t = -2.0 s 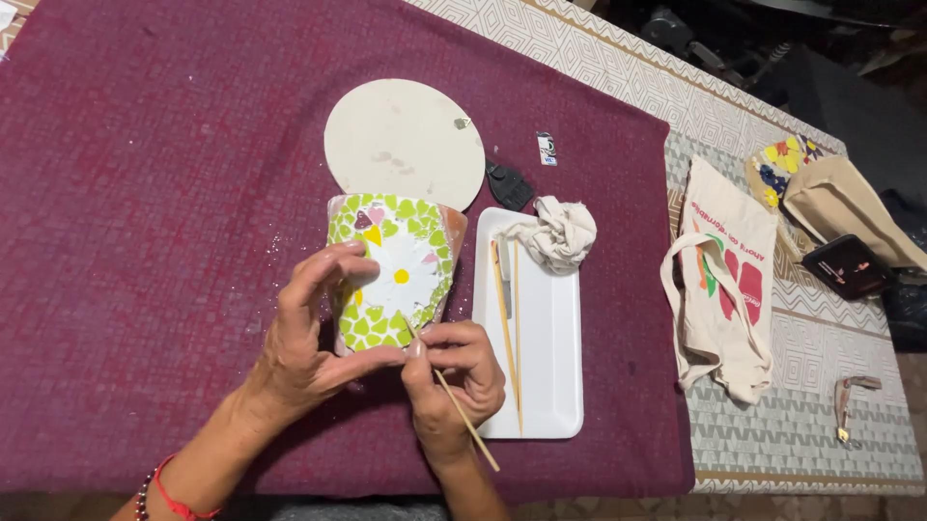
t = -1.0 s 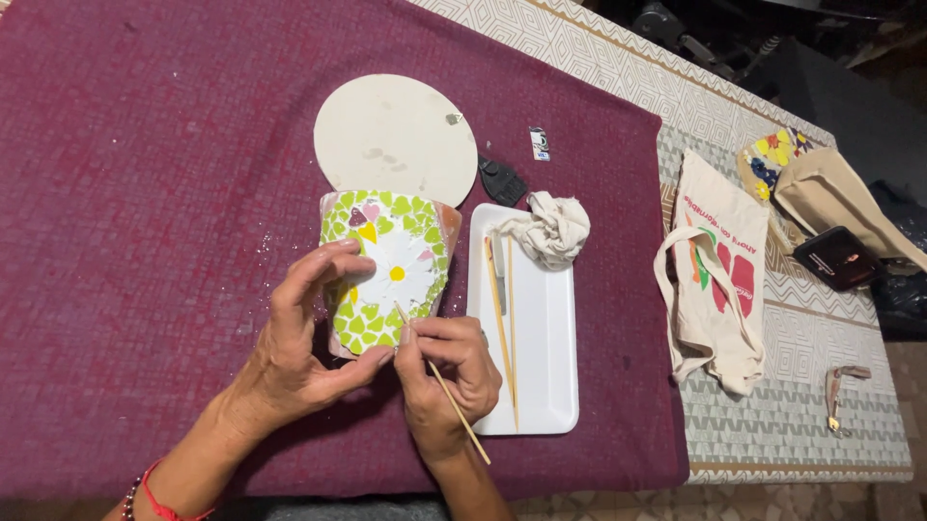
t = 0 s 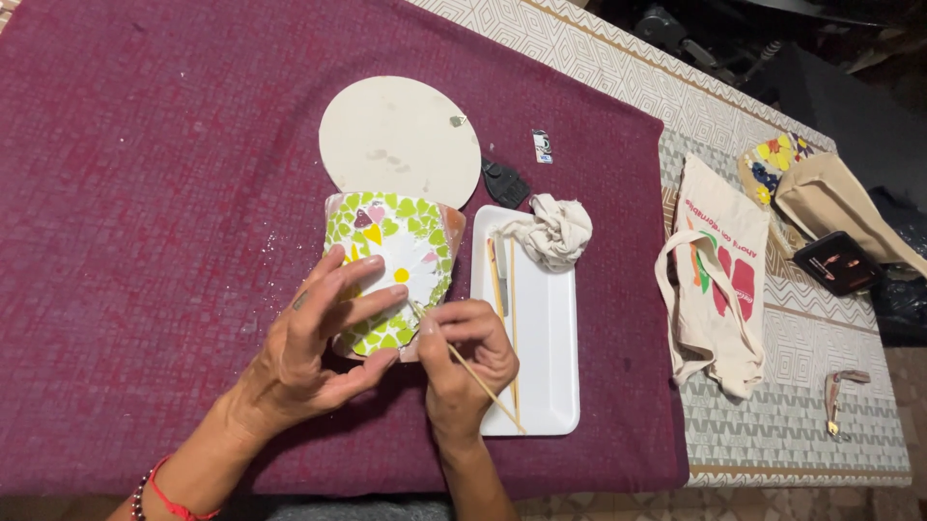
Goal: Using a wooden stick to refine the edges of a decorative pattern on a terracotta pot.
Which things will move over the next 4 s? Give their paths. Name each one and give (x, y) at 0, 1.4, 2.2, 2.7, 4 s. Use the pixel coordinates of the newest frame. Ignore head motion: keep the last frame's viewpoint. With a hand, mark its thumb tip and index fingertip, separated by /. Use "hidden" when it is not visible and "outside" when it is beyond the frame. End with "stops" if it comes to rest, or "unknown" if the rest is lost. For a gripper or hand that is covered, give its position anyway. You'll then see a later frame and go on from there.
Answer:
thin wooden stick: (466, 368) (445, 388) (461, 384) (458, 385) (454, 381)
left hand: (399, 351)/(350, 278) (400, 356)/(327, 293) (404, 360)/(325, 294) (405, 358)/(326, 299) (406, 357)/(329, 292)
right hand: (428, 320)/(439, 341) (406, 332)/(418, 359) (416, 324)/(430, 350) (411, 327)/(426, 355) (411, 329)/(423, 356)

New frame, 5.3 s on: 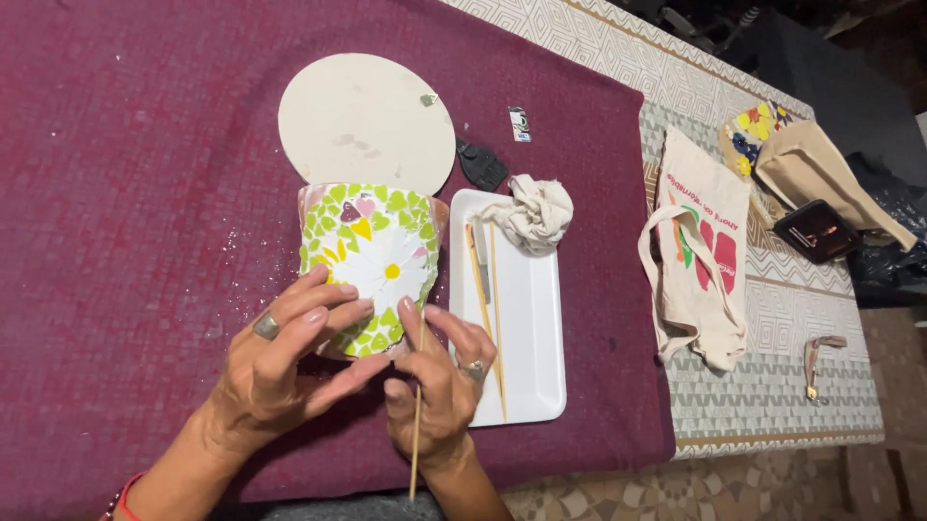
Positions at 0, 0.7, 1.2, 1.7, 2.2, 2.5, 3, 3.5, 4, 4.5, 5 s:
thin wooden stick: (417, 405) (394, 417) (442, 420) (444, 395) (456, 334) (468, 314) (473, 316) (465, 327) (460, 342) (464, 345) (461, 354)
left hand: (386, 359)/(322, 323) (366, 368)/(305, 312) (384, 365)/(291, 309) (391, 360)/(289, 292) (395, 365)/(346, 323) (391, 370)/(357, 335) (392, 365)/(359, 333) (396, 365)/(363, 329) stops
right hand: (392, 389)/(397, 358) (350, 391)/(361, 357) (437, 383)/(450, 319) (409, 341)/(425, 341) (411, 310)/(411, 302) (410, 310)/(427, 310) (412, 312)/(428, 318) (403, 316)/(415, 321) (405, 320)/(413, 325) (413, 320)/(422, 328) (413, 325)/(421, 333)

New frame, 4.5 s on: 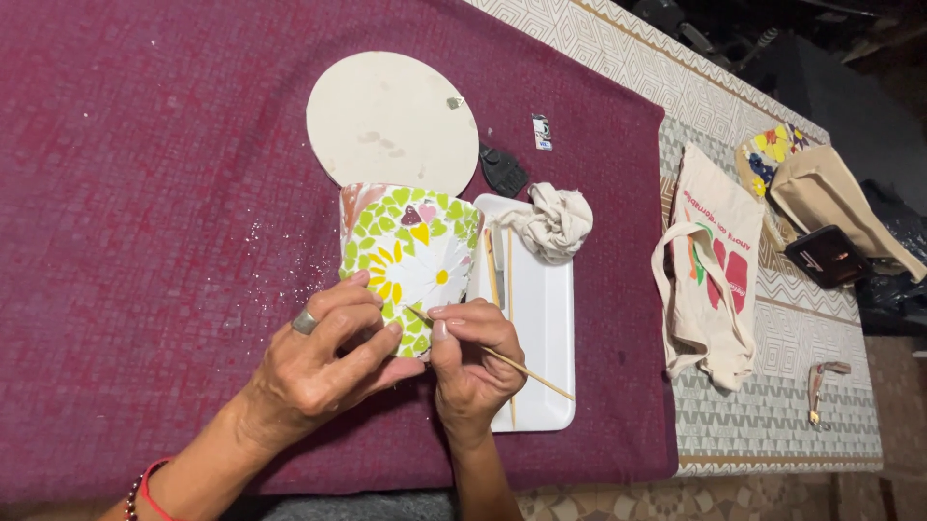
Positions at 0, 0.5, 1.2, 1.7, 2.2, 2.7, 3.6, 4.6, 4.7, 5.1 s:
thin wooden stick: (490, 352) (487, 361) (494, 352) (500, 338) (504, 329) (514, 312) (520, 303) (506, 325) (502, 331) (496, 332)
left hand: (422, 366)/(396, 329) (422, 365)/(396, 331) (424, 364)/(394, 333) (426, 364)/(398, 337) (426, 363)/(398, 336) (427, 365)/(397, 334) (429, 359)/(402, 351) (413, 373)/(397, 353) (420, 371)/(381, 353) (421, 372)/(377, 350)
right hand: (440, 324)/(449, 333) (439, 328)/(448, 337) (445, 325)/(455, 333) (454, 317)/(459, 322) (459, 314)/(468, 317) (465, 299)/(481, 303) (484, 280)/(514, 291) (465, 306)/(473, 310) (455, 312)/(470, 323) (443, 313)/(461, 327)

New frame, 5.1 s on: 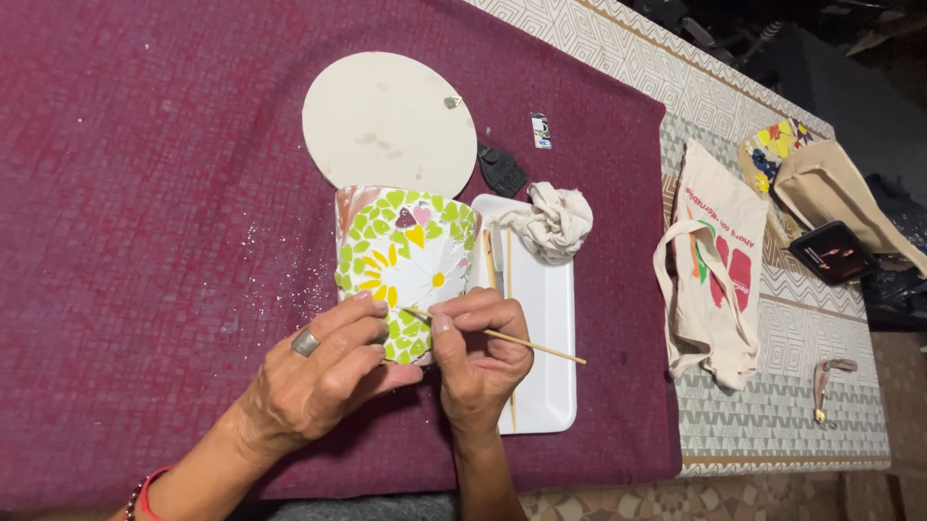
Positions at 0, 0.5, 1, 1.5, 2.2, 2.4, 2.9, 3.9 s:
left hand: (419, 375)/(373, 354) (418, 373)/(374, 357) (416, 374)/(381, 363) (419, 373)/(385, 365) (420, 375)/(389, 364) stops
right hand: (441, 316)/(459, 330) (438, 324)/(455, 336) (449, 312)/(463, 325) (448, 316)/(460, 334) (445, 297)/(458, 308) (441, 297)/(455, 308) (427, 303)/(441, 315) (454, 292)/(471, 304)

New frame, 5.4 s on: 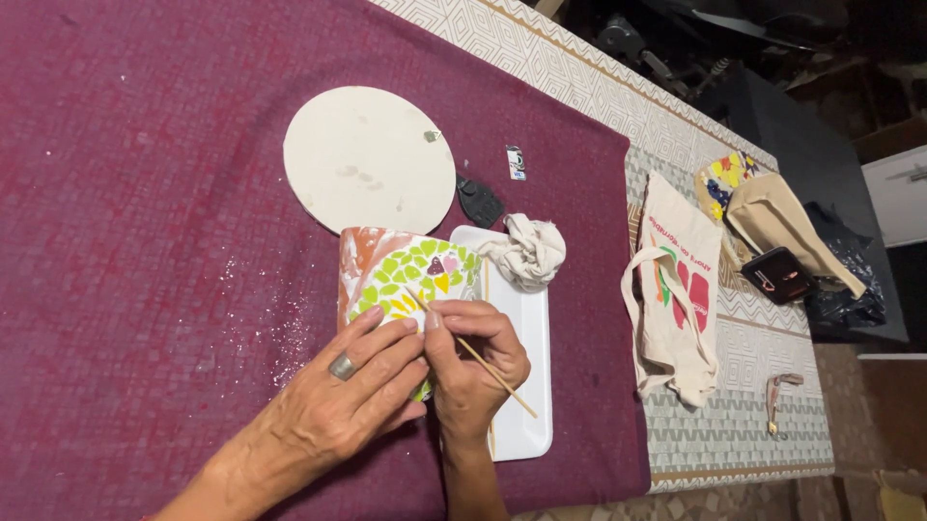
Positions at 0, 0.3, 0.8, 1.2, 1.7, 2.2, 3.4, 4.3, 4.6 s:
thin wooden stick: (471, 352) (474, 356) (479, 359) (485, 359) (484, 364) (489, 361) (475, 356) (478, 354) (483, 354)
right hand: (433, 316)/(449, 330) (434, 317)/(450, 335) (437, 321)/(453, 339) (441, 316)/(456, 335) (441, 328)/(457, 347) (444, 325)/(460, 344) (427, 320)/(440, 338) (432, 314)/(443, 331) (437, 315)/(453, 333)

